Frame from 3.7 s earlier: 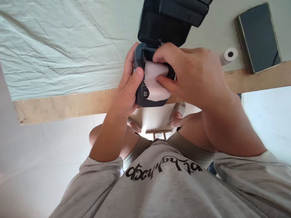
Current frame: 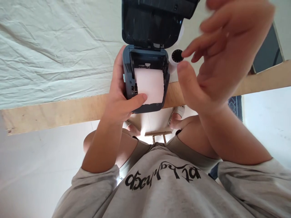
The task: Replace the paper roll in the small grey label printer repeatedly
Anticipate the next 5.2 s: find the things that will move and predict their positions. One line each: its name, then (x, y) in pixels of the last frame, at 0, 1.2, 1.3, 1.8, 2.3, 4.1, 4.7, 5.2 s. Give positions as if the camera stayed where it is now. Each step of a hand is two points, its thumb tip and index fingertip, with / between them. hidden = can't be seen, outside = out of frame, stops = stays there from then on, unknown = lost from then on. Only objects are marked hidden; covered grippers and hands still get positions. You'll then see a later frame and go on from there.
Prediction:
thin paper roll with wide black core: (176, 60) (176, 60) (176, 60) (176, 60) (176, 60) (176, 60) (176, 60) (181, 72)
thick white paper roll with small core: (150, 82) (150, 103) (149, 103) (151, 99) (150, 100) (217, 41) (207, 45) (207, 45)
left hand: (147, 102)/(129, 46) (144, 92)/(137, 65) (144, 89)/(138, 66) (122, 74)/(136, 78) (124, 75)/(130, 87) (127, 74)/(140, 71) (129, 75)/(140, 71) (129, 76)/(140, 71)
right hand: (185, 67)/(195, 38) (161, 90)/(157, 86) (161, 91)/(157, 88) (160, 88)/(157, 86) (162, 88)/(156, 85) (200, 50)/(204, 45) (186, 75)/(189, 43) (173, 79)/(174, 66)

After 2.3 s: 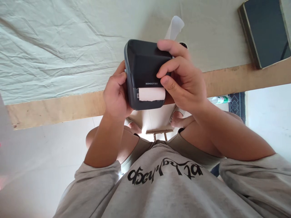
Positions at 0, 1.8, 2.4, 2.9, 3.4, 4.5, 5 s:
thin paper roll with wide black core: (182, 47) (182, 47) (182, 47) (184, 65) (184, 66) (197, 58) (153, 63)
thick white paper roll with small core: (152, 94) (222, 33) (211, 36) stops
left hand: (125, 69)/(131, 80) (128, 67)/(142, 64) (130, 69)/(142, 65) (130, 69)/(142, 65) (129, 70)/(144, 62) (129, 69)/(142, 65) (127, 72)/(141, 67)
right hand: (164, 81)/(158, 79) (204, 43)/(208, 38) (188, 70)/(192, 35) (175, 74)/(177, 60) (181, 78)/(179, 58) (192, 67)/(194, 34) (165, 74)/(158, 69)

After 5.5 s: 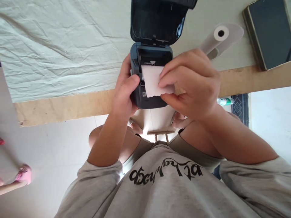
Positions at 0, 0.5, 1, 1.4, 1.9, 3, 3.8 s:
thin paper roll with wide black core: (156, 78) (157, 78) (157, 95) (155, 96) (156, 96) (156, 73) (220, 43)
left hand: (136, 76)/(145, 59) (153, 94)/(146, 52) (149, 87)/(143, 54) (149, 84)/(145, 58) (132, 71)/(147, 60) (140, 69)/(149, 59) (138, 67)/(148, 59)
right hand: (167, 84)/(163, 87) (193, 66)/(209, 11) (167, 81)/(168, 44) (162, 85)/(164, 43) unknown

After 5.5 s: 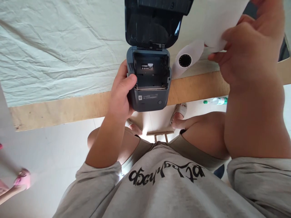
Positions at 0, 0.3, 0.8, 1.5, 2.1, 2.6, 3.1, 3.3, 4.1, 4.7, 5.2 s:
thick white paper roll with small core: (211, 32) (224, 31) (228, 27) (222, 35) (216, 41) (214, 39) (187, 57) (170, 67) (152, 81) (156, 95) (156, 98)
left hand: (133, 74)/(142, 60) (134, 75)/(142, 60) (134, 76)/(142, 62) (134, 79)/(142, 62) (131, 75)/(141, 61) (133, 75)/(143, 61) (134, 75)/(142, 61) (134, 74)/(142, 62) (146, 104)/(134, 49) (150, 99)/(136, 51) (145, 90)/(138, 56)

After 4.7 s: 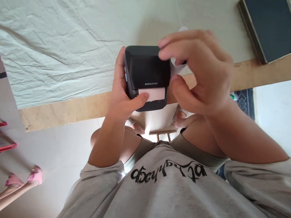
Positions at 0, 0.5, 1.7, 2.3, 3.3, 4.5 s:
thin paper roll with wide black core: (178, 64) (178, 64) (180, 60) (187, 56) (191, 48) hidden
left hand: (148, 99)/(132, 50) (141, 89)/(133, 55) (123, 73)/(133, 55) (124, 75)/(133, 54) (126, 75)/(134, 56) (125, 66)/(136, 48)
right hand: (178, 77)/(162, 55) (158, 81)/(159, 62) (176, 75)/(179, 47) (172, 70)/(182, 58) (186, 61)/(183, 41) (172, 82)/(164, 70)

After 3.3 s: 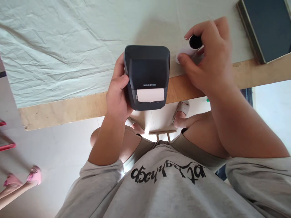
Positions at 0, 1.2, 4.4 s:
small grey label printer: (147, 76) (148, 75) (140, 69)
thick white paper roll with small core: (151, 95) (152, 94) (225, 48)
left hand: (126, 74)/(134, 55) (125, 65)/(135, 47) (112, 54)/(142, 55)
right hand: (186, 61)/(183, 41) (172, 81)/(164, 69) (200, 56)/(220, 2)

